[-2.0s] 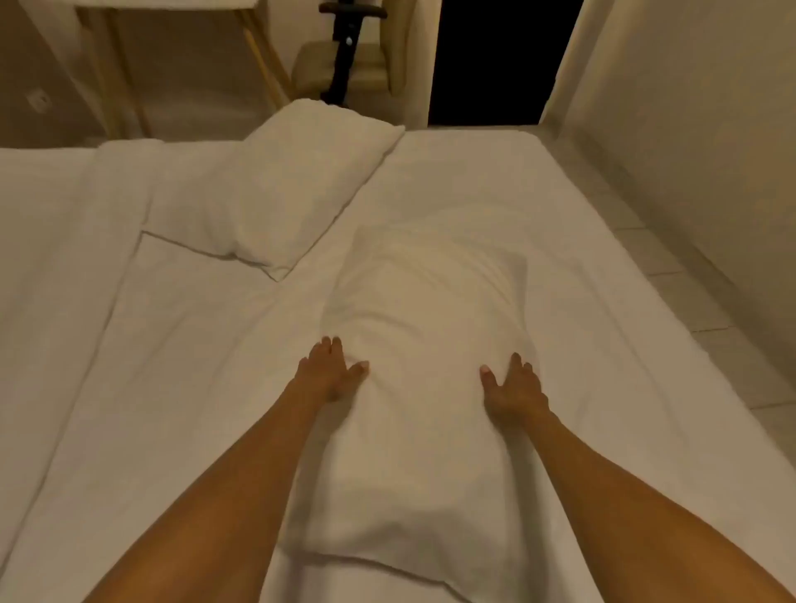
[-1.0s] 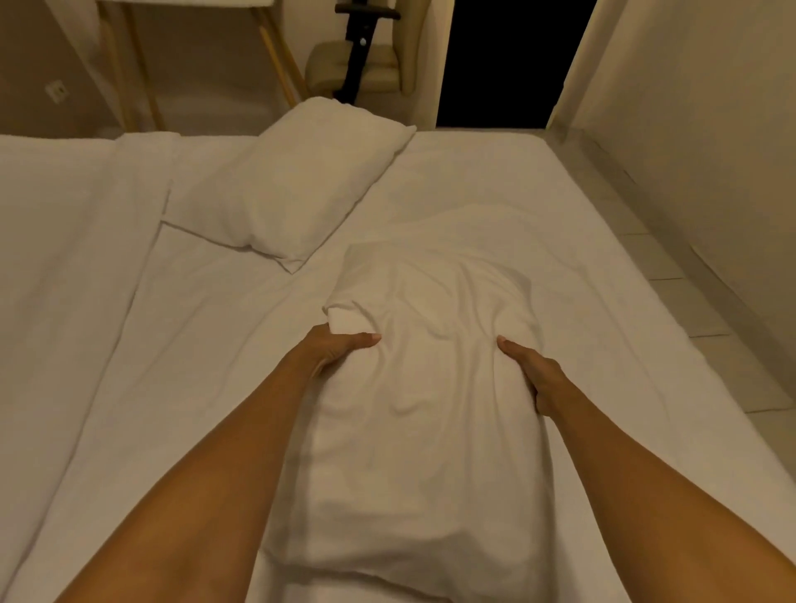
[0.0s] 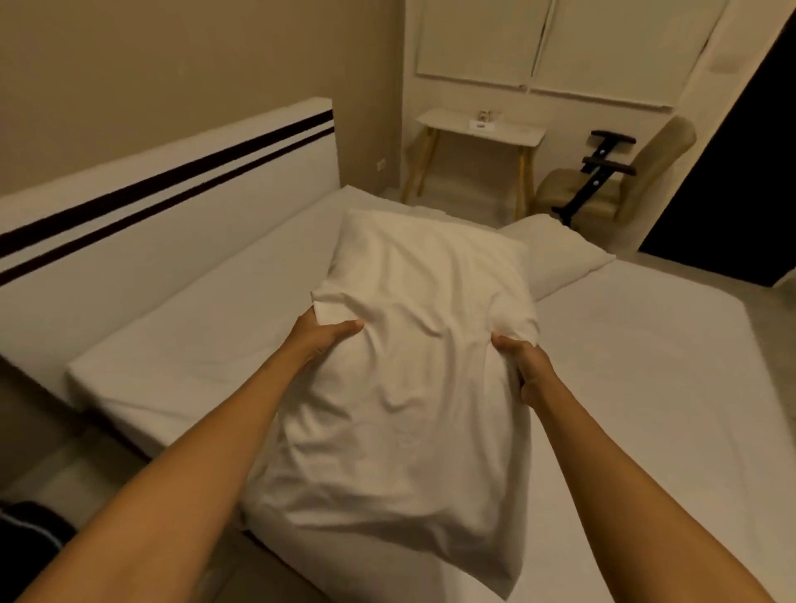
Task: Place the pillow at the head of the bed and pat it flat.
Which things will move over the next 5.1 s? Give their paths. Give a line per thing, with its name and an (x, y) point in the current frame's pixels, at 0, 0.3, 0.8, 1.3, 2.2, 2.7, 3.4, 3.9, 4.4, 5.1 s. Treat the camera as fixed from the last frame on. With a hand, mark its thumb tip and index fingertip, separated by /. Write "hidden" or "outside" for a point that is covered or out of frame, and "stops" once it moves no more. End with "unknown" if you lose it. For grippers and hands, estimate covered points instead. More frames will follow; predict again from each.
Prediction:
white pillow: (413, 379) (270, 374) (136, 356) (139, 307) (158, 284) (174, 296) (162, 295) stops
left hand: (367, 320)/(343, 303) (210, 320)/(196, 309) (88, 309)/(83, 303) (109, 269)/(105, 272) (155, 260)/(156, 263) (159, 293)/(151, 292) (163, 296)/(150, 292) (165, 309)/(154, 305) (138, 302)/(119, 299) (126, 317)/(98, 323)
right hand: (488, 335)/(505, 337) (343, 315)/(369, 313) (219, 306)/(255, 307) (209, 270)/(244, 279) (211, 281)/(236, 298) (209, 312)/(237, 314) (210, 281)/(220, 270) (212, 287)/(211, 278) (219, 257)/(224, 251) (228, 265)/(233, 260)

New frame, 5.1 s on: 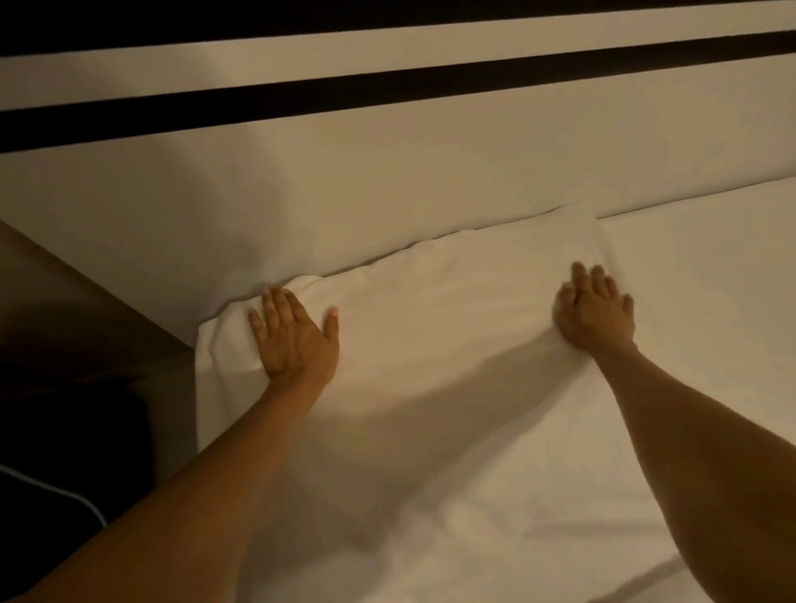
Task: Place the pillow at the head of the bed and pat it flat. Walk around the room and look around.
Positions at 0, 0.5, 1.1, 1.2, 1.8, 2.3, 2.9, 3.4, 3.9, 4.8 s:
left hand: (327, 310)/(279, 287) (426, 468)/(410, 418) (464, 416)/(439, 375) (438, 441)/(421, 395) (418, 332)/(398, 292) (282, 341)/(263, 306) (275, 360)/(255, 279) unknown
right hand: (570, 288)/(577, 269) (552, 400)/(551, 363) (495, 345)/(496, 308) (502, 365)/(504, 329) (530, 299)/(539, 267) (628, 369)/(647, 370) (762, 543)/(783, 480) unknown

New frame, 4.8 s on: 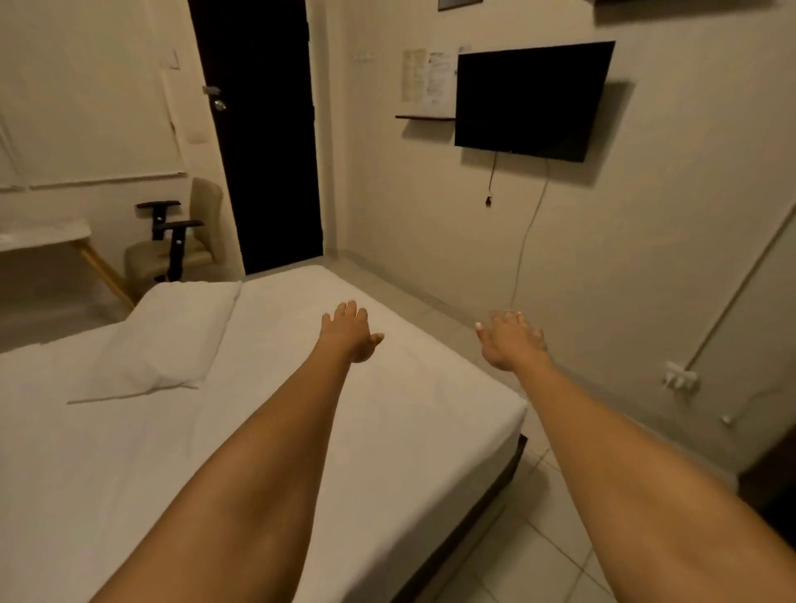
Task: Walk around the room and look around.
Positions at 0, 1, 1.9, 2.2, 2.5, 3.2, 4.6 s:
left hand: (380, 332)/(360, 305) (589, 263)/(576, 247) (627, 230)/(612, 219) (607, 214)/(592, 203) (577, 204)/(561, 195) (496, 194)/(482, 185) (369, 166)/(357, 160)
right hand: (478, 325)/(495, 311) (663, 271)/(680, 269) (687, 229)/(694, 226) (659, 210)/(664, 207) (621, 196)/(621, 193) (527, 185)/(523, 182) (392, 159)/(390, 156)

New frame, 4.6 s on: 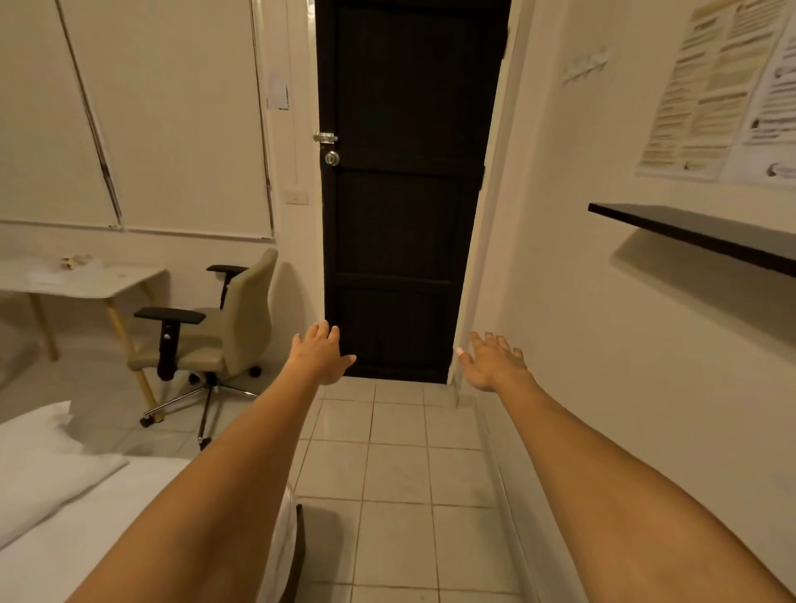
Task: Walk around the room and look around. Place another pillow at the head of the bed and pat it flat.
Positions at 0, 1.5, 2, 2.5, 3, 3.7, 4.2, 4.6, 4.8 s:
left hand: (352, 355)/(336, 322) (244, 252)/(225, 241) (181, 254)/(157, 246) (91, 280)/(53, 280) outside outside outside outside outside
right hand: (459, 349)/(473, 330) (298, 225)/(301, 220) (228, 221)/(226, 218) (120, 237)/(109, 234) (2, 251)/outside outside outside outside outside

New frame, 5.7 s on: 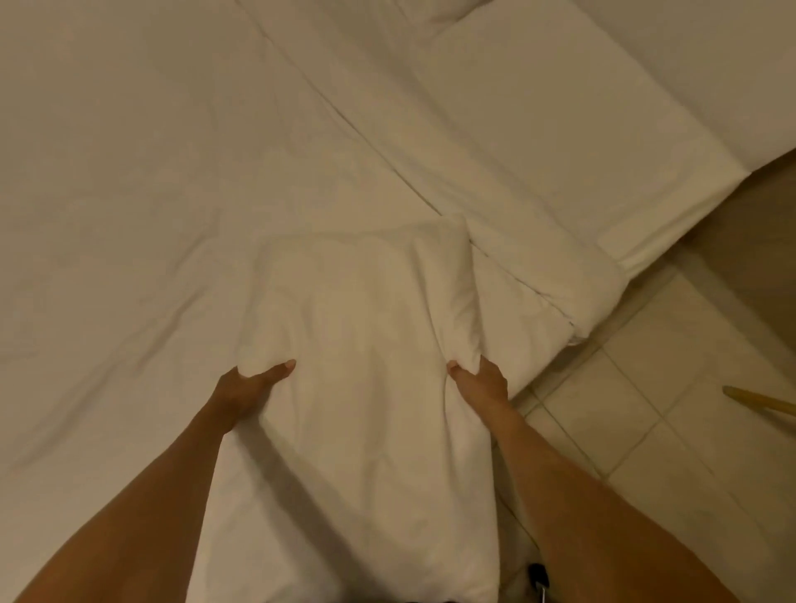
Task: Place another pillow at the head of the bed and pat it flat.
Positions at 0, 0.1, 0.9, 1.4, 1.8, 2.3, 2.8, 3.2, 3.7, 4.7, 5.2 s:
white pillow: (361, 416) (377, 416) (670, 242) (692, 154) (704, 113) (664, 66) (601, 77) (584, 86) (592, 82) stops
left hand: (293, 363)/(262, 364) (312, 359)/(276, 358) (642, 132)/(537, 164) (642, 69)/(566, 111) (669, 53)/(599, 104) (630, 25)/(575, 72) (573, 43)/(535, 85) (561, 69)/(540, 87) (568, 60)/(541, 82) (598, 30)/(593, 9) (524, 1)/outside
right hand: (449, 359)/(466, 361) (468, 353)/(481, 353) outside outside/(788, 66) (784, 9)/(773, 28) outside (640, 12)/(643, 16) (624, 39)/(632, 48) (639, 23)/(646, 23) (634, 55)/(640, 42) (684, 68)/(694, 65)

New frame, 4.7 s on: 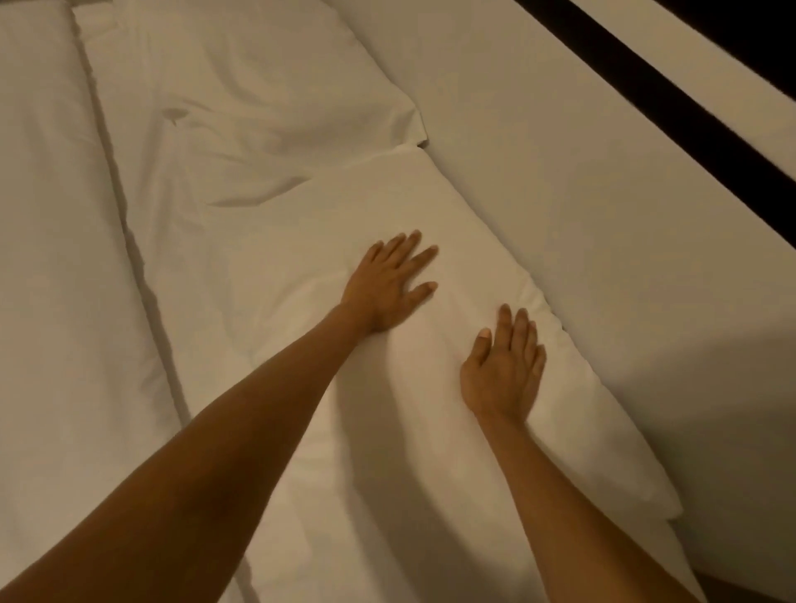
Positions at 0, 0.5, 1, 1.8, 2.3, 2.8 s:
left hand: (430, 282)/(431, 245) (305, 221)/(281, 187) (346, 314)/(346, 274) (311, 300)/(306, 262) (450, 257)/(454, 233) (347, 224)/(332, 198)
right hand: (489, 335)/(509, 308) (571, 385)/(599, 370) (459, 426)/(485, 394) (457, 492)/(492, 463) (474, 309)/(498, 286) (547, 384)/(573, 371)

